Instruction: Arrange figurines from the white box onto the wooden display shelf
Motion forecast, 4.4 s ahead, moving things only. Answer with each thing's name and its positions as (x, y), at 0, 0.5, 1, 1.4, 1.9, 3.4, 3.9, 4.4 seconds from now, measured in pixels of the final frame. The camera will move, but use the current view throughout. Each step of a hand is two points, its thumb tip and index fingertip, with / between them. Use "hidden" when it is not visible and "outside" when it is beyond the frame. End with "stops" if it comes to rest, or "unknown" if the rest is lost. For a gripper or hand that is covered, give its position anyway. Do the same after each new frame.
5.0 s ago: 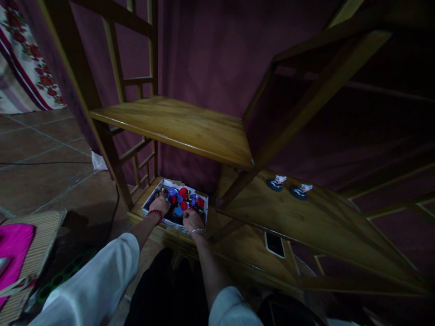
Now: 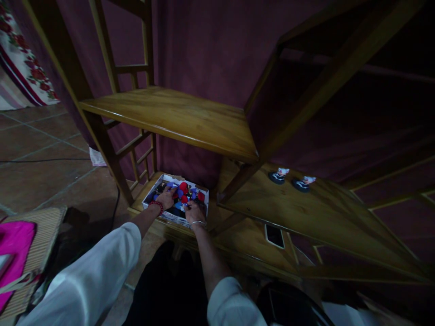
left hand: (172, 198)/(176, 187) (170, 198)/(177, 190) (175, 197)/(181, 193) (179, 197)/(179, 196) (174, 199)/(177, 197) unknown

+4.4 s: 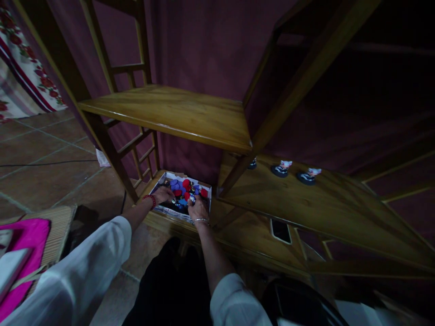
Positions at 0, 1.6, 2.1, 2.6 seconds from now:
left hand: (174, 196)/(174, 197) (168, 200)/(166, 195) (171, 199)/(170, 194) (166, 200)/(169, 194)

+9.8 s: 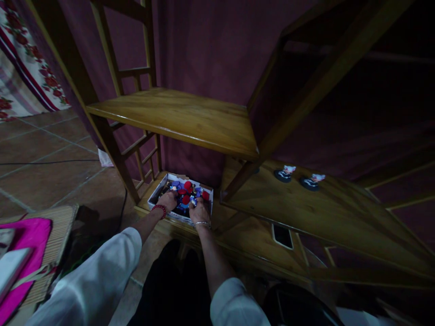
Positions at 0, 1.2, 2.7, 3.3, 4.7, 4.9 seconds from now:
small white and purple figurine: (194, 201) (194, 202) (196, 201) (188, 229) hidden hidden
round purple figurine base: hidden hidden (178, 195) (164, 249) hidden hidden
left hand: (174, 198)/(177, 195) (184, 196)/(187, 191) (184, 195)/(185, 190) (159, 251)/(165, 229) unknown
right hand: (192, 203)/(195, 201) (194, 204)/(195, 201) (195, 202)/(196, 195) (184, 236)/(187, 214) unknown

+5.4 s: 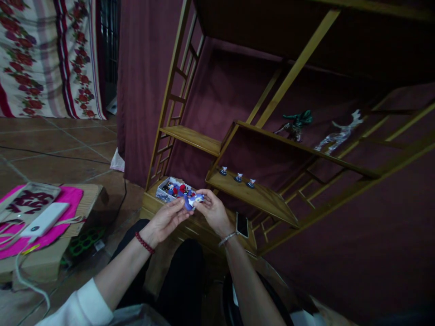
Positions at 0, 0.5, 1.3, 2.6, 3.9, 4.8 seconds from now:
right hand: (194, 204)/(195, 194) (194, 201)/(192, 193) (192, 199)/(189, 191) (192, 196)/(189, 189) (192, 197)/(188, 191) (190, 199)/(184, 196)

